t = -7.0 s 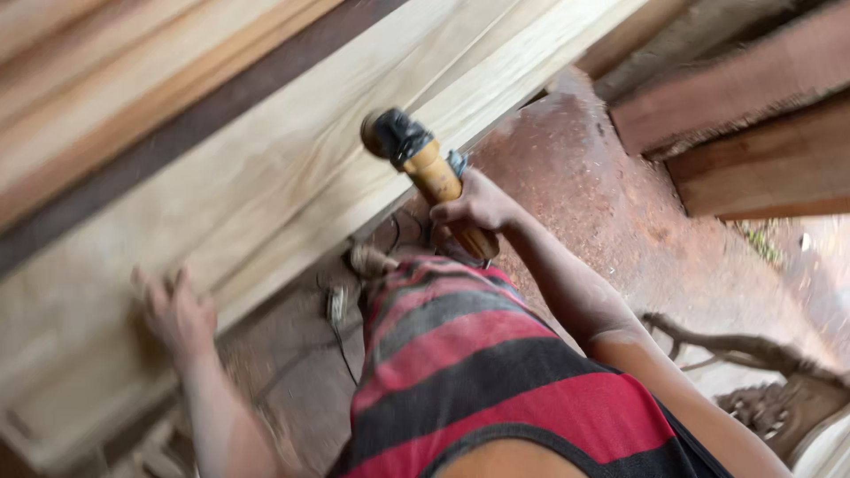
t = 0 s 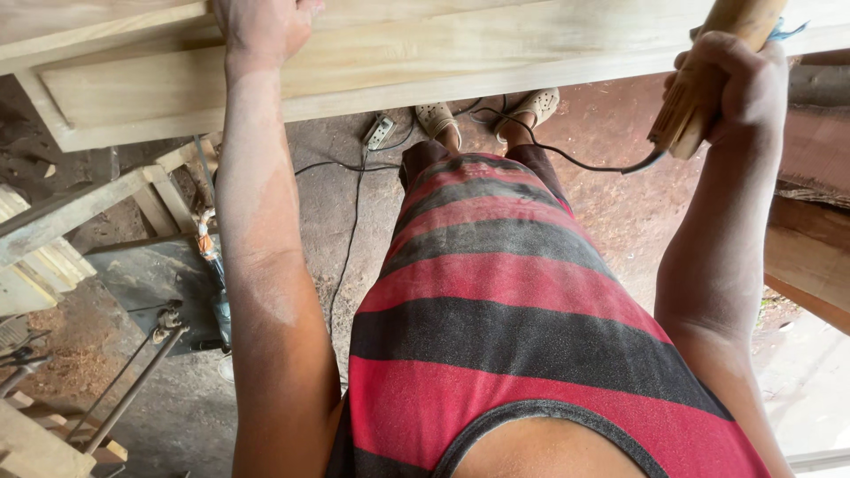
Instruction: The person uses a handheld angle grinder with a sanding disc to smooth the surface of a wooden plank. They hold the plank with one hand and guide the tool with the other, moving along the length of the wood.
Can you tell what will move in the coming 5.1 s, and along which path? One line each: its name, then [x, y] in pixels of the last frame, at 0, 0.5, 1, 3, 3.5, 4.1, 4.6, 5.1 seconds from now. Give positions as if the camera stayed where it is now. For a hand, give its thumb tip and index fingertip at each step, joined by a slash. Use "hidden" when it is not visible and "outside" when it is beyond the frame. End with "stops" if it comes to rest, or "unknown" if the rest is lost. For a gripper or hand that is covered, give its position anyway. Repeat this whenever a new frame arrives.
yellow angle grinder: [724, 46] [488, 53] [636, 37] [475, 48] [632, 86] [454, 77] [587, 65] [725, 62]
right hand: [707, 53]/[704, 34] [478, 99]/[483, 68] [610, 71]/[615, 50] [456, 89]/[466, 67] [597, 107]/[605, 89] [435, 124]/[444, 91] [557, 94]/[566, 84] [702, 72]/[697, 66]

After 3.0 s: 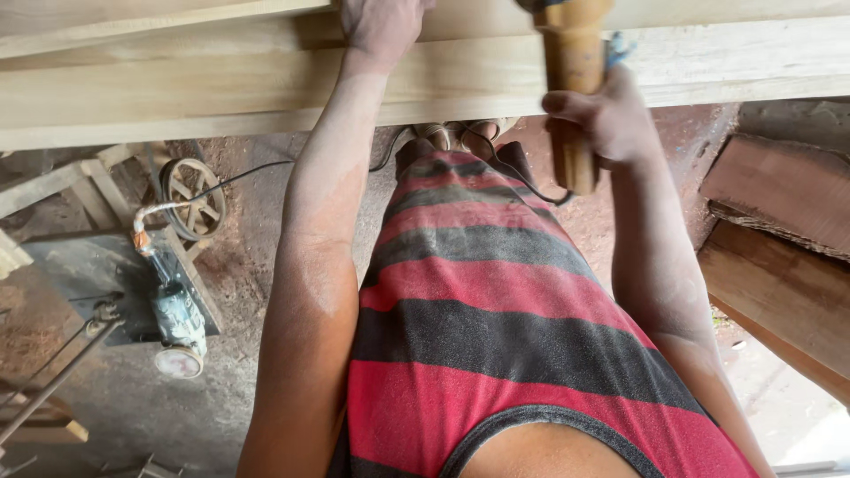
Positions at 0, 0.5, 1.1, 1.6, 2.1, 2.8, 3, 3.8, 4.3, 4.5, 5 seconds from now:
yellow angle grinder: [574, 64] [715, 113] [549, 90] [671, 89] [791, 96] [779, 90] [791, 83] [758, 89] [721, 80] [756, 99] [777, 178]
long pale wooden plank: [465, 77] [465, 77] [465, 77] [465, 77] [465, 77] [465, 77] [465, 77] [465, 77] [465, 77] [361, 21] [323, 32]
right hand: [551, 102]/[557, 81] [680, 131]/[682, 113] [525, 135]/[533, 103] [639, 114]/[644, 105] [770, 104]/[761, 98] [754, 116]/[757, 99] [765, 108]/[765, 94] [735, 104]/[721, 79] [711, 84]/[692, 57] [741, 105]/[724, 86] [778, 182]/[758, 158]

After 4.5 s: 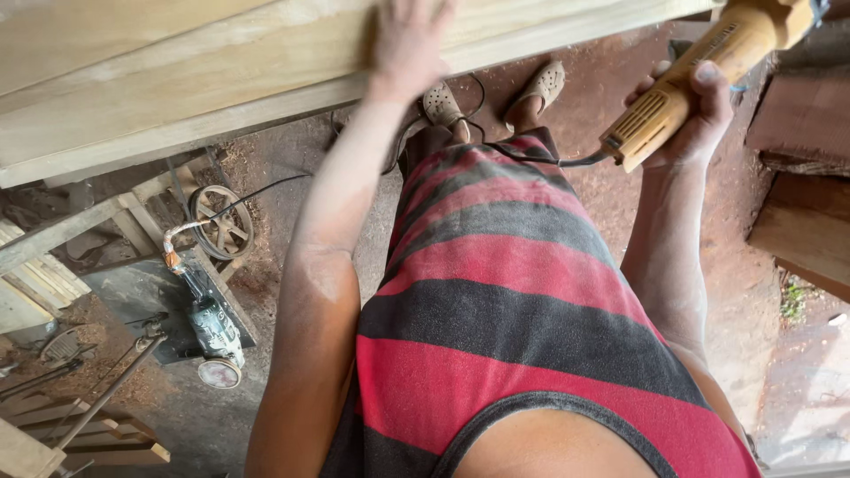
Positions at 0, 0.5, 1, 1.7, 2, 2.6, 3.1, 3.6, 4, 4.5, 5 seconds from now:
yellow angle grinder: [720, 60] [778, 147] [787, 154] [762, 78] [757, 68] [709, 49] [613, 54] [680, 39] [685, 40] [623, 17] [654, 20]
long pale wooden plank: [345, 42] [302, 58] [366, 40] [489, 3] [489, 3] outside outside outside stops
left hand: [461, 66]/outside [411, 75]/[425, 16] [354, 90]/[360, 16] [656, 190]/[719, 150] [662, 182]/[721, 143] [518, 36]/outside [425, 32]/outside [427, 42]/outside [426, 46]/outside stops
right hand: [699, 69]/[686, 51] [776, 151]/[756, 127] [783, 156]/[769, 135] [736, 99]/[730, 61] [733, 88]/[722, 56] [672, 90]/[676, 75] [596, 99]/[607, 85] [647, 67]/[654, 65] [653, 69]/[656, 69] [599, 49]/[616, 32] [627, 53]/[633, 49]

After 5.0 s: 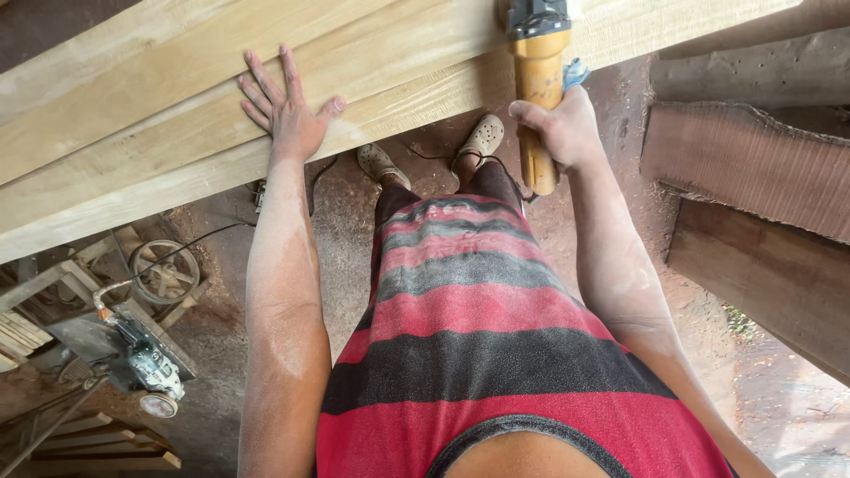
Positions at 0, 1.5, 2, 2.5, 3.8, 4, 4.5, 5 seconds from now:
yellow angle grinder: [539, 77] [504, 85] [388, 122] [496, 83] [515, 81] [586, 64] [527, 101] [609, 79]
right hand: [520, 109]/[527, 103] [488, 103]/[492, 102] [379, 147]/[389, 138] [481, 93]/[483, 96] [500, 106]/[506, 107] [570, 71]/[572, 74] [509, 124]/[514, 121] [588, 84]/[586, 90]

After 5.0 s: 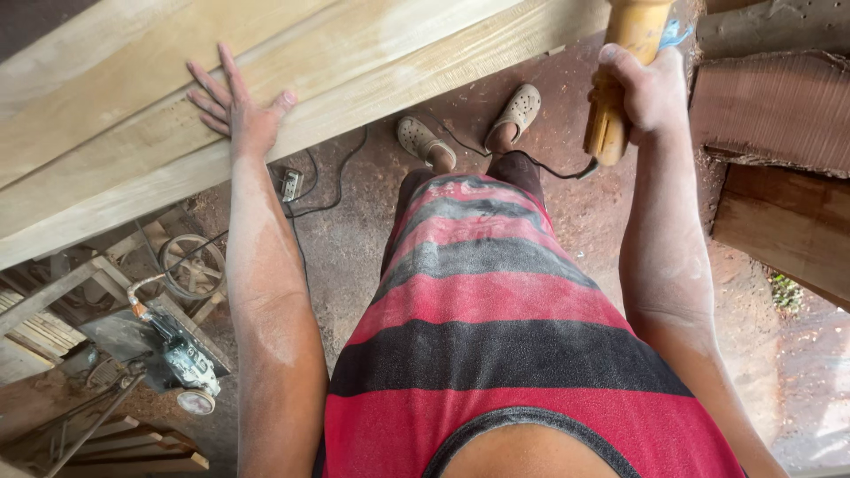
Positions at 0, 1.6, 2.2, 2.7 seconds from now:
yellow angle grinder: [630, 42] [487, 86] [478, 91] [554, 65]
long pale wooden plank: [319, 56] hidden [328, 75] [330, 75]
right hand: [606, 50]/[605, 57] [470, 121]/[475, 111] [462, 113]/[470, 112] [529, 80]/[534, 86]

